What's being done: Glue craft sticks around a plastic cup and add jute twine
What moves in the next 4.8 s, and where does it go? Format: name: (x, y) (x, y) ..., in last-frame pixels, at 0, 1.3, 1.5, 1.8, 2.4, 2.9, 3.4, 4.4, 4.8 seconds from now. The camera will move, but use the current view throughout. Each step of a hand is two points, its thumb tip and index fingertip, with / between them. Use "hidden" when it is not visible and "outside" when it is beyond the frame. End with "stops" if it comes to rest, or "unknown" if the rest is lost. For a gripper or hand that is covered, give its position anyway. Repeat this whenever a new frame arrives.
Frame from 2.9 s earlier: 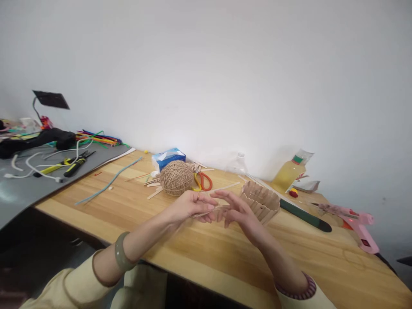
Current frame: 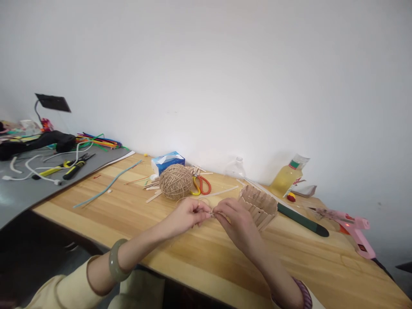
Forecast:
length of jute twine: (213, 212) (219, 211) (217, 207) (213, 210) (190, 207) stops
left hand: (213, 216)/(213, 220) (222, 217)/(214, 220) (220, 217)/(214, 210) (213, 217)/(212, 222) (242, 225)/(249, 225) (252, 228)/(244, 226) (246, 220)/(242, 225) (242, 232)/(249, 233) (232, 221)/(236, 229)
right hand: (216, 212)/(212, 214) (234, 201)/(232, 203) (232, 200)/(228, 204) (266, 191)/(266, 202) (273, 197)/(283, 231) (261, 193)/(273, 229) (258, 197)/(271, 230) (274, 209)/(283, 241) (271, 206)/(277, 238)

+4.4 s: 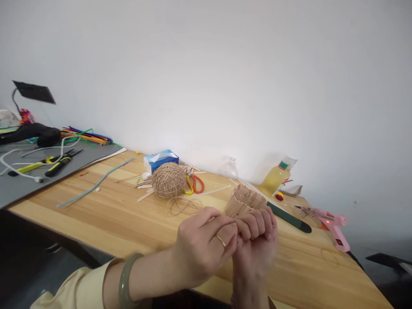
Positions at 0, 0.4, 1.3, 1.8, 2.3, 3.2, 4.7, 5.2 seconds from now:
length of jute twine: (183, 206) (183, 206) (181, 204) (202, 212) (192, 210) (193, 208) (194, 202) (225, 214)
left hand: (233, 230)/(240, 231) (224, 219)/(228, 227) (205, 222)/(204, 222) (201, 224)/(202, 221) (195, 221)/(197, 218) (191, 219)/(186, 218) (199, 206)/(196, 203) (227, 212)/(220, 214)
right hand: (264, 207)/(271, 237) (261, 205)/(266, 235) (216, 223)/(214, 220) (213, 201)/(212, 203) (200, 213)/(192, 213) (212, 189)/(218, 192) (203, 202)/(202, 212) (235, 221)/(232, 225)

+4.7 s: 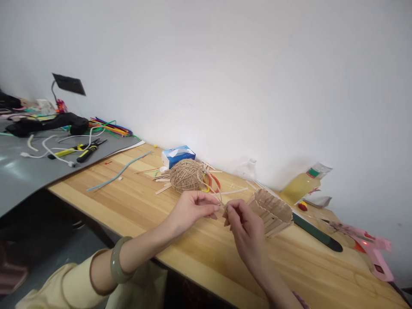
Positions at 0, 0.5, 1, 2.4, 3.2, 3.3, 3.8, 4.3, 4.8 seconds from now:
length of jute twine: (221, 205) (249, 222) (268, 218) (269, 212) (257, 213) (254, 212) (236, 195) (230, 195) (234, 197)
left hand: (224, 209)/(219, 206) (251, 218)/(242, 220) (264, 216)/(257, 219) (264, 211)/(263, 209) (259, 213)/(258, 210) (255, 210)/(253, 208) (237, 193)/(237, 192) (234, 191)/(232, 194) (234, 192)/(232, 195)
right hand: (226, 206)/(225, 216) (259, 229)/(255, 233) (287, 229)/(285, 237) (289, 223)/(284, 222) (262, 218)/(256, 215) (255, 217)/(250, 213) (236, 204)/(234, 207) (234, 196)/(229, 197) (250, 199)/(247, 201)

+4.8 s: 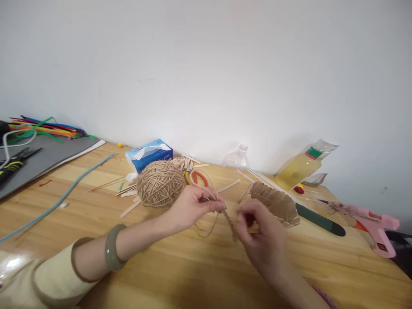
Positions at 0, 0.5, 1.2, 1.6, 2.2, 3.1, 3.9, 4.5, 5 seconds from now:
length of jute twine: (224, 212) (221, 208) (212, 215) (231, 207) (229, 206) (215, 212) (229, 218) (228, 224) (225, 217)
left hand: (224, 204)/(221, 208) (222, 201)/(220, 207) (224, 199)/(221, 208) (228, 217)/(226, 208) (230, 215)/(224, 208) (223, 196)/(220, 195) (233, 224)/(227, 217) (226, 233)/(219, 234) (226, 222)/(224, 221)
right hand: (246, 211)/(242, 216) (229, 211)/(222, 221) (202, 236)/(197, 254) (245, 221)/(239, 214) (244, 218)/(240, 214) (224, 231)/(215, 237) (242, 219)/(236, 222) (241, 218)/(248, 222) (233, 218)/(224, 217)

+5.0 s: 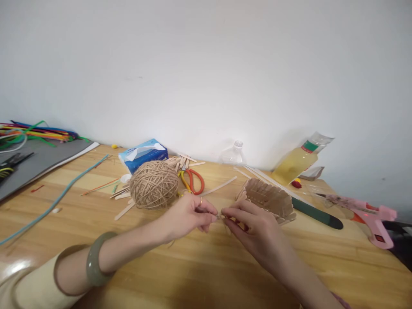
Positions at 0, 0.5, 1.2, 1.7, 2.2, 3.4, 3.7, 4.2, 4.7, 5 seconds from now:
length of jute twine: (220, 215) (225, 212) (228, 211) (225, 215) (227, 211) (225, 217) (220, 218) (218, 219) (222, 217) (222, 219)
left hand: (220, 221)/(219, 219) (227, 222)/(216, 222) (227, 226)/(215, 211) (221, 233)/(227, 215) (227, 217)/(221, 215) (224, 222)/(217, 220) (221, 227)/(224, 220) (222, 228)/(219, 221) (221, 230)/(215, 225) (221, 227)/(221, 230)
right hand: (228, 216)/(219, 215) (242, 201)/(244, 210) (267, 189)/(267, 190) (237, 208)/(229, 209) (233, 212)/(229, 200) (208, 217)/(201, 211) (237, 213)/(224, 213) (232, 223)/(217, 220) (233, 210)/(233, 224) (236, 212)/(233, 222)

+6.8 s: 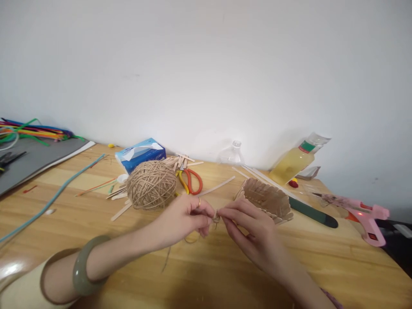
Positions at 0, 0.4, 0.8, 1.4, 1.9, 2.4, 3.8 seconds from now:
length of jute twine: (216, 218) (214, 219) (215, 217) (220, 218) (222, 214) (223, 218) (224, 213)
left hand: (212, 222)/(213, 226) (208, 221)/(215, 228) (206, 222)/(216, 226) (218, 220)/(219, 222) (224, 223)/(213, 223) (224, 225)/(211, 227) (217, 219)/(215, 228)
right hand: (227, 218)/(215, 216) (221, 219)/(216, 220) (225, 217)/(214, 218) (231, 219)/(226, 223) (247, 205)/(246, 206) (242, 206)/(241, 221) (244, 203)/(246, 215)

